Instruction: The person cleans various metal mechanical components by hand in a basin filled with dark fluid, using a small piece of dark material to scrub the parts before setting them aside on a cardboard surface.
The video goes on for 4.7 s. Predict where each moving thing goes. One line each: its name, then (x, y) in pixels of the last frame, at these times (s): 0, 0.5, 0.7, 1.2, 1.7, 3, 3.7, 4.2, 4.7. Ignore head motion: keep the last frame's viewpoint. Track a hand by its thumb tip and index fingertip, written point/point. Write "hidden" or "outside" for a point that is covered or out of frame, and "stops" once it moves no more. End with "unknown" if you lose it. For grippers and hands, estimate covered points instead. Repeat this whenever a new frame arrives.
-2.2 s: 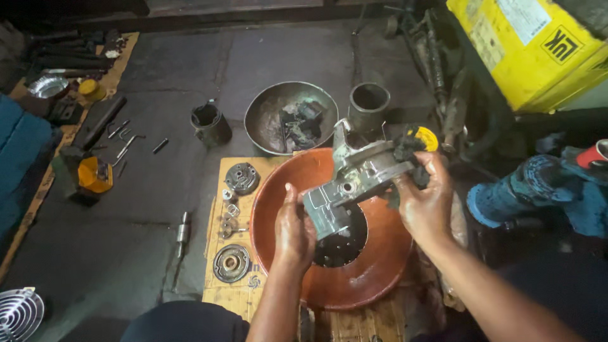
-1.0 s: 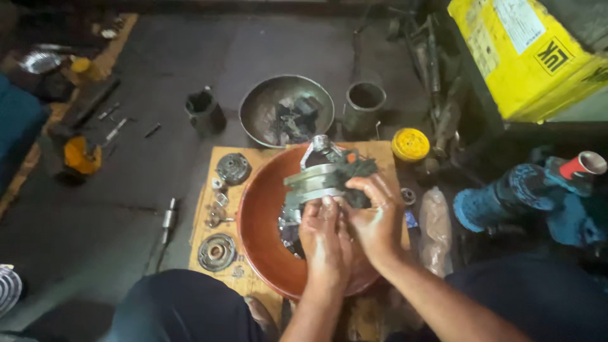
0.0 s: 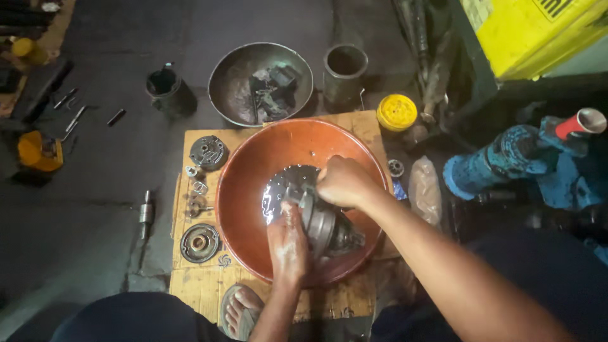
gray metal starter motor housing: (325, 226) (324, 226) (321, 234) (318, 252) (308, 262) (291, 226) (290, 224) (297, 225) (257, 204)
dark scrubbing pad: (318, 185) (323, 191) (337, 199) (350, 212) (347, 211) (331, 222) (338, 224) (345, 232) (472, 174)
left hand: (287, 205)/(305, 233) (301, 202)/(305, 214) (295, 203)/(293, 235) (286, 203)/(280, 241) (263, 216)/(265, 254) (248, 202)/(264, 237) (249, 209)/(266, 234) (248, 209)/(266, 238) (203, 218)/(235, 199)
right hand: (327, 188)/(326, 194) (332, 197)/(327, 179) (340, 197)/(328, 192) (350, 217)/(346, 219) (357, 220)/(337, 203) (317, 236)/(319, 227) (323, 232)/(329, 212) (333, 204)/(322, 204) (492, 157)/(494, 149)

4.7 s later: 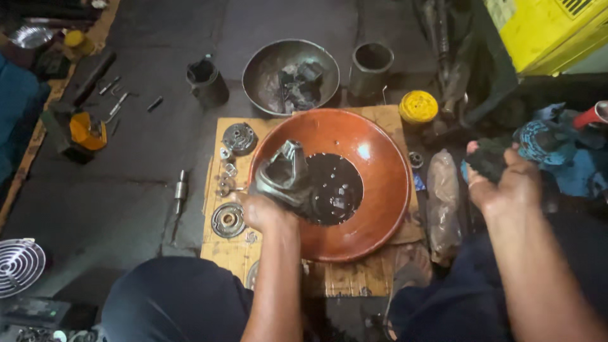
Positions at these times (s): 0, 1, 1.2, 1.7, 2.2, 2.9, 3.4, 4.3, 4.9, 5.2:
gray metal starter motor housing: (283, 181) (318, 186) (321, 186) (318, 188) (322, 183) (326, 189) (321, 184) (329, 181) (325, 187) (332, 200)
dark scrubbing pad: (489, 159) (373, 170) (350, 158) (337, 212) (337, 200) (349, 183) (347, 220) (362, 198) (373, 174) (373, 162)
left hand: (234, 189)/(262, 176) (279, 173)/(293, 174) (282, 178)/(296, 178) (295, 183)/(310, 188) (301, 172)/(313, 182) (312, 172)/(319, 186) (292, 168)/(303, 180) (332, 177)/(326, 189) (286, 169)/(300, 164) (301, 175)/(314, 174)
right hand: (509, 142)/(511, 136) (374, 152)/(374, 151) (352, 168)/(355, 157) (331, 205)/(331, 198) (336, 205)/(330, 195) (336, 177)/(336, 170) (358, 221)/(352, 215) (350, 196)/(360, 190) (386, 162)/(371, 150) (371, 172)/(367, 139)

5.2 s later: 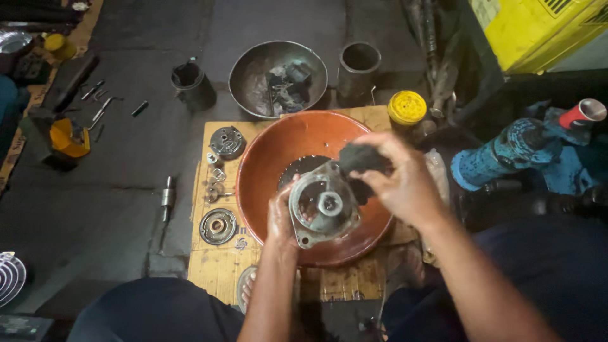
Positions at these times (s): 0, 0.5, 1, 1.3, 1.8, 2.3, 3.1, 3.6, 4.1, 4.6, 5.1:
gray metal starter motor housing: (323, 203) (305, 190) (298, 186) (309, 193) (321, 204) (317, 198) (332, 217) (329, 222) (325, 210) (312, 210) (225, 219)
dark scrubbing pad: (362, 166) (345, 194) (356, 189) (374, 168) (348, 171) (372, 147) (367, 174) (362, 184) (362, 174) (372, 173) (464, 170)
left hand: (290, 179)/(304, 178) (271, 180)/(286, 173) (266, 178)/(276, 173) (273, 181)/(289, 174) (290, 182)/(307, 180) (279, 180)/(293, 188) (316, 197)/(316, 204) (321, 207)/(314, 216) (311, 191)/(305, 197) (294, 179)/(290, 197) (191, 208)/(195, 207)
right hand: (359, 176)/(355, 142) (366, 214)/(339, 191) (367, 175)/(350, 169) (359, 163)/(363, 152) (339, 173)/(337, 158) (366, 148)/(372, 137) (379, 177)/(358, 165) (362, 196)/(356, 179) (358, 179)/(353, 165) (378, 149)/(371, 147) (484, 155)/(464, 152)

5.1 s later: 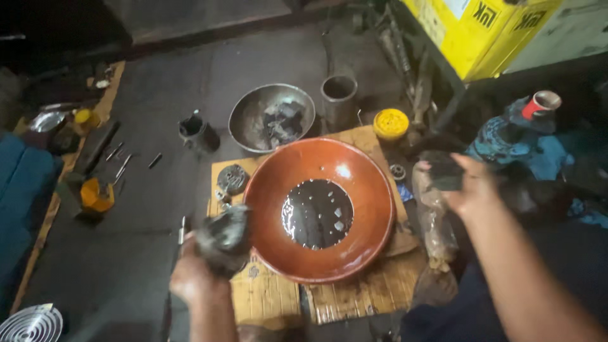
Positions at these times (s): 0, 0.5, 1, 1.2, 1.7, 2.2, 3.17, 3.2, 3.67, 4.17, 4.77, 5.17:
gray metal starter motor housing: (224, 237) (237, 164) (292, 150) (296, 150) (300, 153) (309, 193) (298, 206) (314, 205) hidden hidden (308, 213) (309, 219)
dark scrubbing pad: (442, 171) (357, 139) (314, 129) (314, 128) (340, 138) (385, 153) (344, 165) (357, 167) hidden hidden (342, 164) (316, 198)
left hand: (193, 229)/(198, 229) (206, 157)/(213, 163) (274, 133)/(279, 135) (276, 133)/(280, 138) (273, 140)/(279, 156) (273, 169)/(286, 183) (153, 224)/(213, 203) (150, 224)/(211, 205) (130, 223)/(190, 215) (163, 189)/(208, 200) (257, 192)/(295, 195) (262, 199)/(291, 201)
right hand: (456, 156)/(439, 155) (358, 136)/(355, 123) (310, 135)/(302, 127) (309, 137)/(306, 130) (339, 124)/(335, 127) (383, 138)/(374, 132) (284, 174)/(277, 182) (281, 177)/(274, 185) (266, 200)/(264, 202) (300, 196)/(295, 193) (355, 158)/(345, 146) (314, 199)/(315, 185)

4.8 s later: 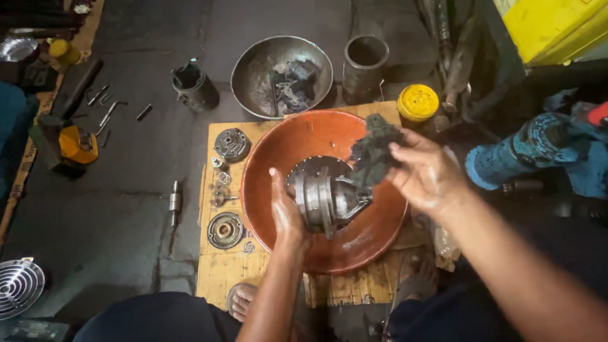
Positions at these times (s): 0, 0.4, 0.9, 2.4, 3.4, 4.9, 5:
gray metal starter motor housing: (325, 199) (326, 206) (318, 205) (314, 188) (324, 196) (322, 187) (323, 188)
dark scrubbing pad: (374, 152) (337, 185) (326, 218) (346, 200) (350, 215) (339, 197) (338, 201)
left hand: (269, 173)/(310, 177) (275, 180)/(306, 183) (275, 180)/(310, 196) (285, 193)/(293, 189) (284, 200)/(309, 187) (302, 202)/(329, 183) (304, 204)/(326, 185)
right hand: (392, 147)/(379, 130) (335, 186)/(336, 170) (331, 241)/(329, 222) (351, 197)/(349, 179) (355, 222)/(346, 200) (346, 208)/(323, 185) (348, 207)/(326, 187)

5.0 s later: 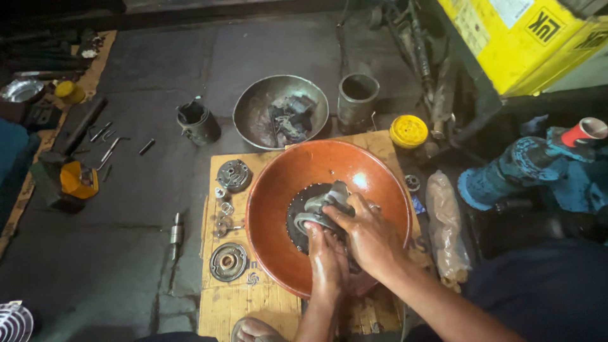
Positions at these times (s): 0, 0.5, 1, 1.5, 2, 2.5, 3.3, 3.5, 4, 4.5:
gray metal starter motor housing: (324, 210) (315, 203) (323, 203) (324, 200) (327, 201) (332, 206) (326, 210) (334, 215) (324, 228) (312, 214)
dark scrubbing pad: (340, 220) (337, 230) (353, 214) (343, 207) (385, 221) (383, 198) (367, 228) (387, 183) (347, 219) (384, 174)
left hand: (307, 225)/(327, 207) (283, 218)/(305, 196) (288, 218)/(311, 198) (302, 220)/(334, 199) (309, 205)/(312, 191) (292, 208)/(309, 190) (285, 213)/(307, 197) (288, 214)/(312, 198) (293, 222)/(313, 206) (264, 218)/(292, 196)
right hand: (349, 225)/(328, 208) (336, 233)/(346, 236) (341, 214)/(338, 202) (349, 224)/(339, 203) (383, 214)/(382, 209) (380, 187)/(376, 182) (379, 221)/(372, 211) (391, 194)/(390, 183) (359, 219)/(355, 196) (397, 165)/(389, 158)

